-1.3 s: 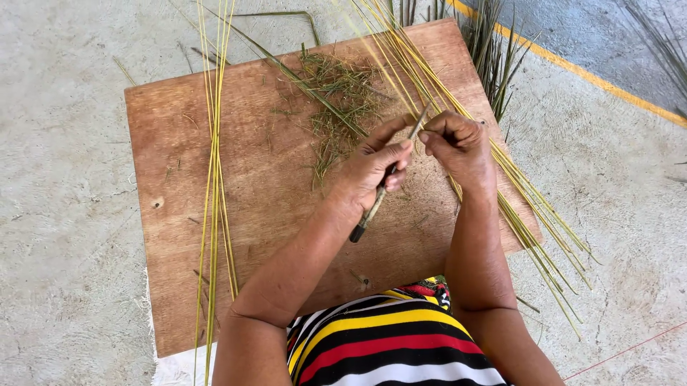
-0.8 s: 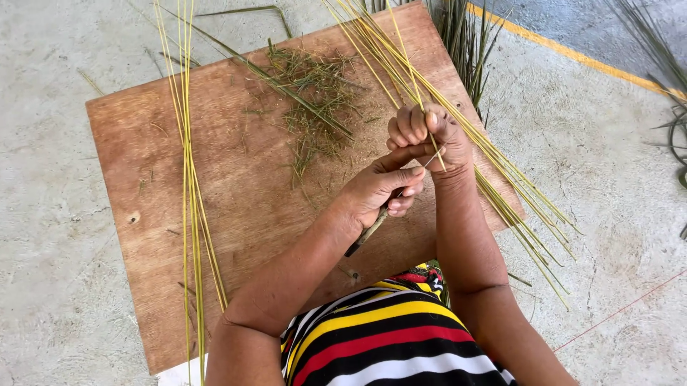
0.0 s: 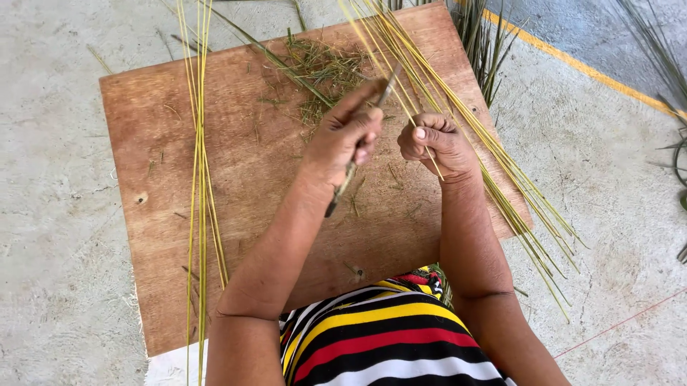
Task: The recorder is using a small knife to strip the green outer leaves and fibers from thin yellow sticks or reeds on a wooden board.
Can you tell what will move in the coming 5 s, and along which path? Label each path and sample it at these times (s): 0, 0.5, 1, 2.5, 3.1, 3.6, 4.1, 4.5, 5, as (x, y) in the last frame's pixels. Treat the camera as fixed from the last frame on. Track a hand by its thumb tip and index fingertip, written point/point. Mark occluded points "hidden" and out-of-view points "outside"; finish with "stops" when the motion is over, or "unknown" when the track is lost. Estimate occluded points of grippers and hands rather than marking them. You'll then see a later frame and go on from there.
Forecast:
small knife: (363, 139) (355, 130) (342, 126) (187, 163) (288, 120) (379, 127) (360, 125) stops
thin yellow stick: (395, 92) (380, 92) (367, 93) (207, 121) stops
thin yellow stick: hidden hidden hidden (430, 114) (428, 114) (409, 110) (400, 118) (404, 124) (406, 124)
left hand: (376, 119)/(381, 87) (367, 110)/(369, 78) (357, 104)/(356, 74) (208, 137)/(201, 137) (319, 94)/(325, 83) (386, 123)/(391, 105) (365, 117)/(361, 87) (370, 119)/(371, 95) (371, 118)/(372, 94)
right hand: (418, 130)/(424, 144) (409, 136)/(415, 151) (391, 141)/(393, 152) (427, 121)/(436, 113) (435, 114)/(437, 114) (414, 115)/(409, 123) (404, 120)/(402, 129) (405, 126)/(404, 133) (408, 125)/(407, 133)

